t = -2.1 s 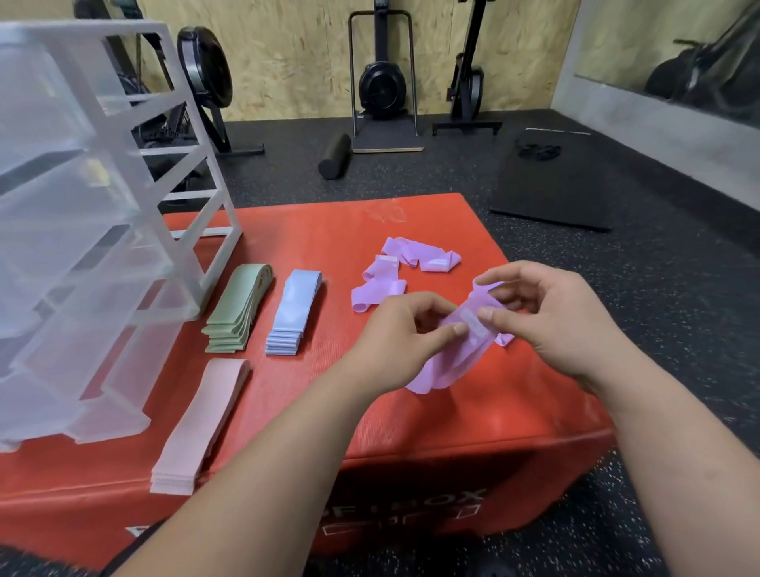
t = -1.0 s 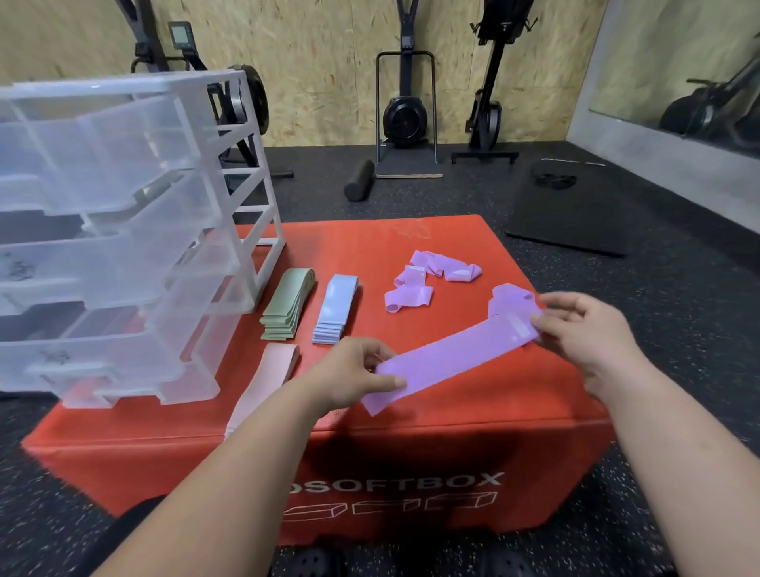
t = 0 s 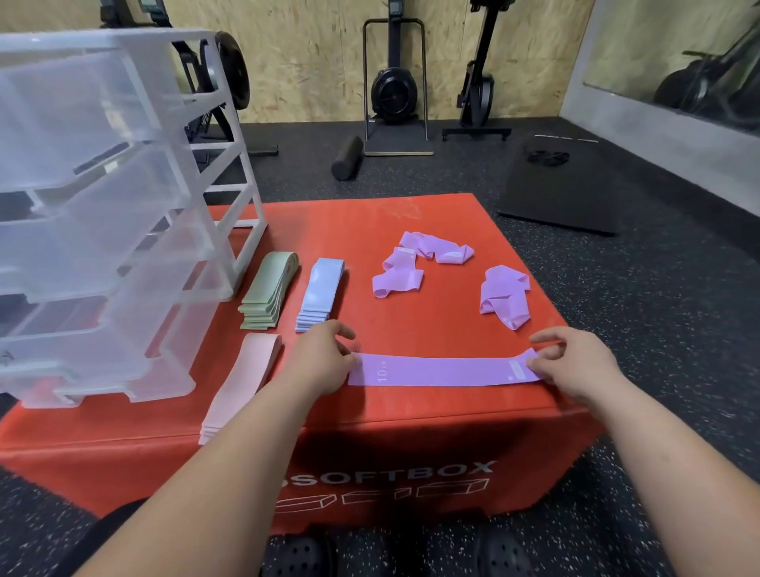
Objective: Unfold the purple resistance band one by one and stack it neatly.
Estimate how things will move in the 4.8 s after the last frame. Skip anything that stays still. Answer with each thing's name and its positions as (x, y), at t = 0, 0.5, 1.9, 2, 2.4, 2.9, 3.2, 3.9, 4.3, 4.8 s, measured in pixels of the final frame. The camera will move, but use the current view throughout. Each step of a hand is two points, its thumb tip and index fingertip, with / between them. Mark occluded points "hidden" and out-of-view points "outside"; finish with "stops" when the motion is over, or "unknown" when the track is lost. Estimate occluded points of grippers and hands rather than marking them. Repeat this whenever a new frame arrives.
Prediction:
purple resistance band: (505, 295) (505, 295) (462, 312) (463, 311) (457, 284) (435, 271) (432, 268) (467, 291) (473, 311) (477, 312)
left hand: (353, 354)/(352, 337) (382, 326)/(379, 315) (410, 318)/(410, 308) (412, 317)/(412, 307) (421, 301)/(422, 286) (426, 292)/(427, 287) (412, 308)/(392, 309) (396, 303)/(390, 299) (410, 299)/(400, 311) (406, 300)/(399, 307)
right hand: (531, 368)/(531, 347) (522, 332)/(511, 309) (498, 325)/(501, 308) (504, 319)/(503, 308) (483, 263)/(478, 259) (453, 247)/(446, 239) (478, 225)/(474, 217) (545, 267)/(544, 263) (541, 300)/(539, 296) (547, 302)/(545, 297)

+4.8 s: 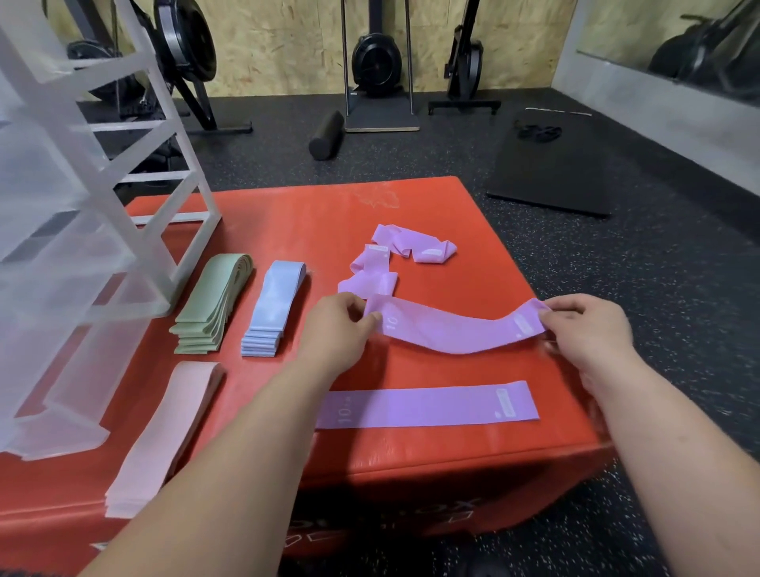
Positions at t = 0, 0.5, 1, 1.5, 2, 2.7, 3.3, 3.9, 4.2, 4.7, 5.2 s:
purple resistance band: (457, 332) (451, 334) (426, 387) (424, 404) stops
purple resistance band: (369, 274) (369, 274) (369, 274) (369, 274) (369, 274) (369, 274) (366, 274) (422, 313) (417, 312) (421, 276) (437, 307)
left hand: (374, 314)/(366, 323) (344, 331)/(340, 333) (311, 388)/(302, 390) (313, 406)/(301, 394) (322, 414)/(320, 372) (345, 380)/(346, 345) (352, 316)/(349, 295) (355, 316)/(351, 298) (385, 330)/(384, 306) (360, 269)/(361, 257) (405, 321)/(409, 292)
right hand: (541, 313)/(539, 307) (555, 327)/(553, 321) (533, 382)/(534, 381) (528, 399)/(534, 398) (524, 434)/(510, 384) (458, 369)/(453, 340) (372, 304)/(380, 289) (469, 323)/(466, 304) (423, 316)/(421, 290) (442, 257)/(435, 259) (448, 312)/(447, 279)

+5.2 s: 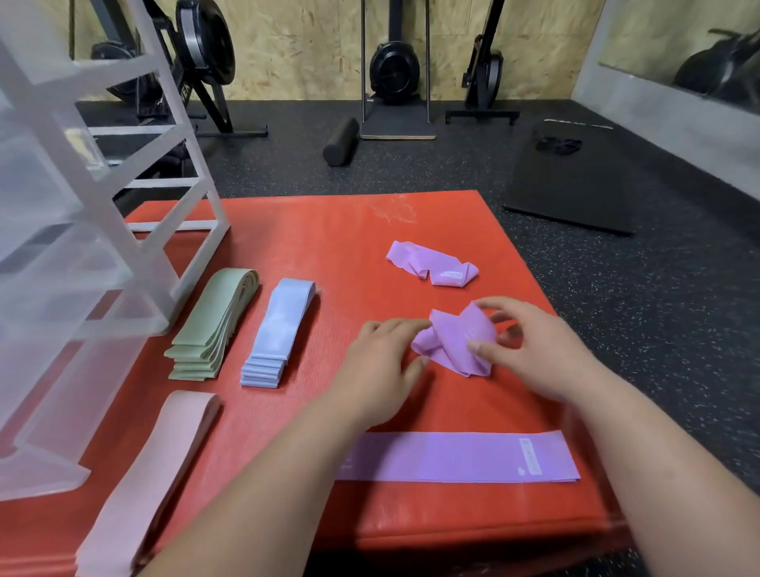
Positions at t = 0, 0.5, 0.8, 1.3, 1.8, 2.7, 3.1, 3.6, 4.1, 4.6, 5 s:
purple resistance band: (457, 340) (460, 342) (458, 345) (426, 338) (380, 322) (441, 314) (428, 367) (432, 345) (432, 363) (441, 355) (449, 348)
left hand: (422, 355)/(427, 322) (427, 340)/(423, 319) (438, 324)/(445, 315) (405, 319)/(408, 295) (359, 294)/(359, 294) (328, 302)/(338, 289) (338, 334)/(346, 324) (341, 329)/(349, 334) (345, 349)/(351, 345) (344, 338)/(340, 347) (344, 335)/(348, 338)
right hand: (471, 349)/(471, 311) (489, 332)/(493, 319) (466, 344)/(460, 327) (428, 338)/(426, 295) (389, 374)/(386, 336) (520, 311)/(514, 302) (534, 388)/(510, 355) (517, 337)/(522, 343) (537, 341)/(546, 365) (542, 356)/(532, 347) (548, 346)/(548, 336)

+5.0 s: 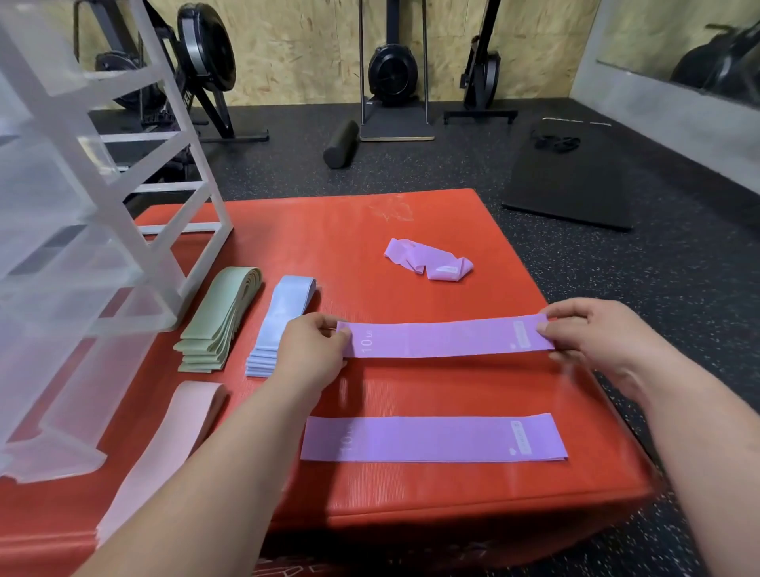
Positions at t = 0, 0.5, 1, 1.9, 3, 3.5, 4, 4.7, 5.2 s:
purple resistance band: (444, 338) (445, 360) (449, 359) (434, 436) stops
purple resistance band: (427, 259) (427, 259) (427, 259) (427, 259) (427, 259) (427, 259) (427, 259) (427, 259) (433, 308)
left hand: (344, 327)/(347, 330) (348, 338)/(347, 333) (336, 344)/(331, 336) (309, 413)/(310, 406) (341, 460)/(350, 404) (381, 381)/(378, 343) (400, 350)/(397, 319) (381, 341)/(379, 319) (383, 332)/(382, 318)
right hand: (538, 334)/(538, 324) (531, 359)/(535, 346) (558, 359)/(555, 340) (548, 440)/(543, 420) (539, 469)/(516, 420) (463, 347)/(466, 315) (425, 301)/(441, 282) (448, 322)/(447, 321) (442, 331)/(441, 328)

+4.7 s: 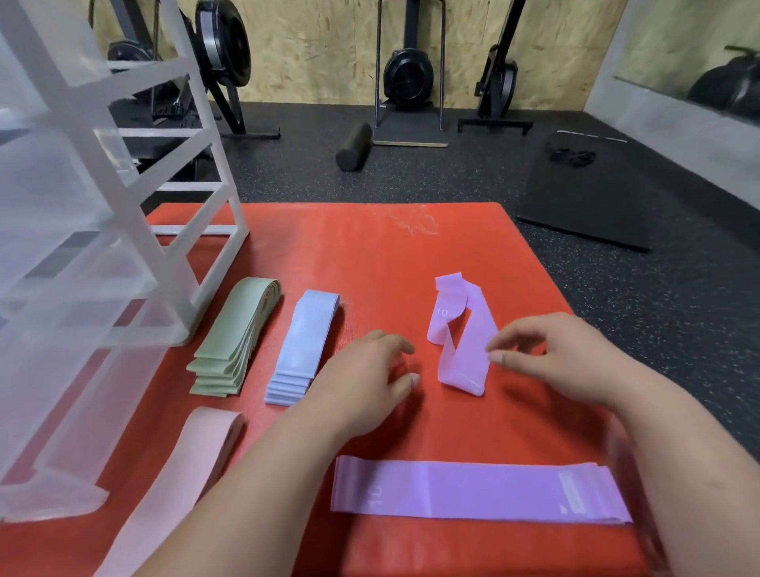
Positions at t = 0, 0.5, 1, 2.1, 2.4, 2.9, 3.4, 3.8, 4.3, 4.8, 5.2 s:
purple resistance band: (465, 332) (463, 331) (470, 321) (493, 375) (492, 375) (500, 367) (506, 398) (492, 465) (480, 498) stops
left hand: (415, 373)/(412, 347) (417, 362)/(415, 346) (441, 325)/(431, 285) (404, 388)/(408, 351) (406, 367)/(400, 339) (395, 358)/(390, 339) (386, 374)/(378, 374) (352, 450)/(347, 449) (348, 484)/(332, 462) (369, 481)/(362, 428) (365, 518)/(381, 456)
right hand: (493, 357)/(491, 355) (479, 363)/(480, 360) (490, 308)/(484, 303) (583, 372)/(575, 353) (571, 368)/(577, 356) (598, 369)/(599, 360) (624, 398)/(619, 388) (614, 458)/(618, 443) (604, 484)/(608, 471) (592, 513)/(584, 453) (592, 532)/(571, 487)

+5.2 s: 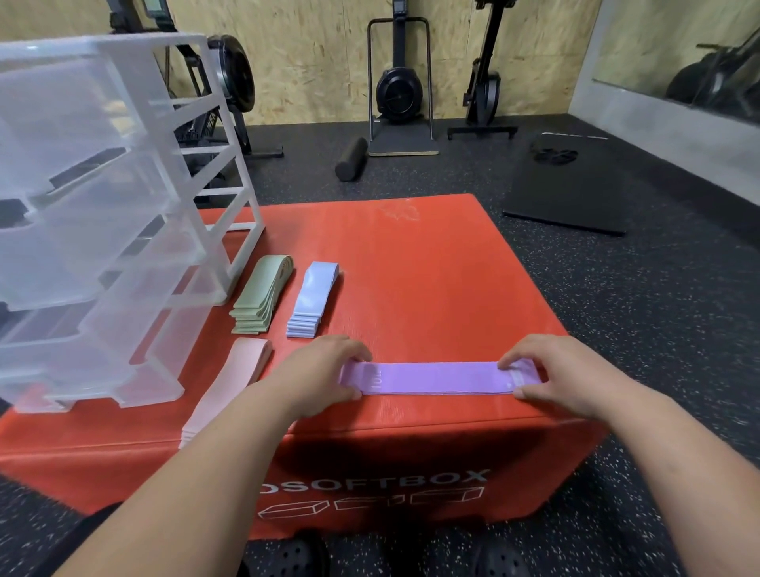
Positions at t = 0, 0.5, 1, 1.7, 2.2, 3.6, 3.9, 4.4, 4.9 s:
purple resistance band: (439, 377) (454, 377) (456, 377) (429, 375) (396, 367) (377, 378) (378, 373) (353, 338) (332, 371)
left hand: (360, 395)/(370, 357) (391, 389)/(398, 368) (391, 391)/(400, 378) (444, 317)/(433, 326) (373, 333)/(373, 324) (323, 374)/(349, 367) (341, 368)/(350, 368) (334, 360)/(320, 349) (303, 380)/(298, 366)
right hand: (516, 397)/(502, 369) (522, 374)/(535, 363) (527, 375)/(532, 371) (429, 343)/(438, 305) (420, 395)/(413, 334) (405, 387)/(413, 376) (406, 378)/(404, 367) (378, 315)/(371, 295) (350, 356)/(349, 332)

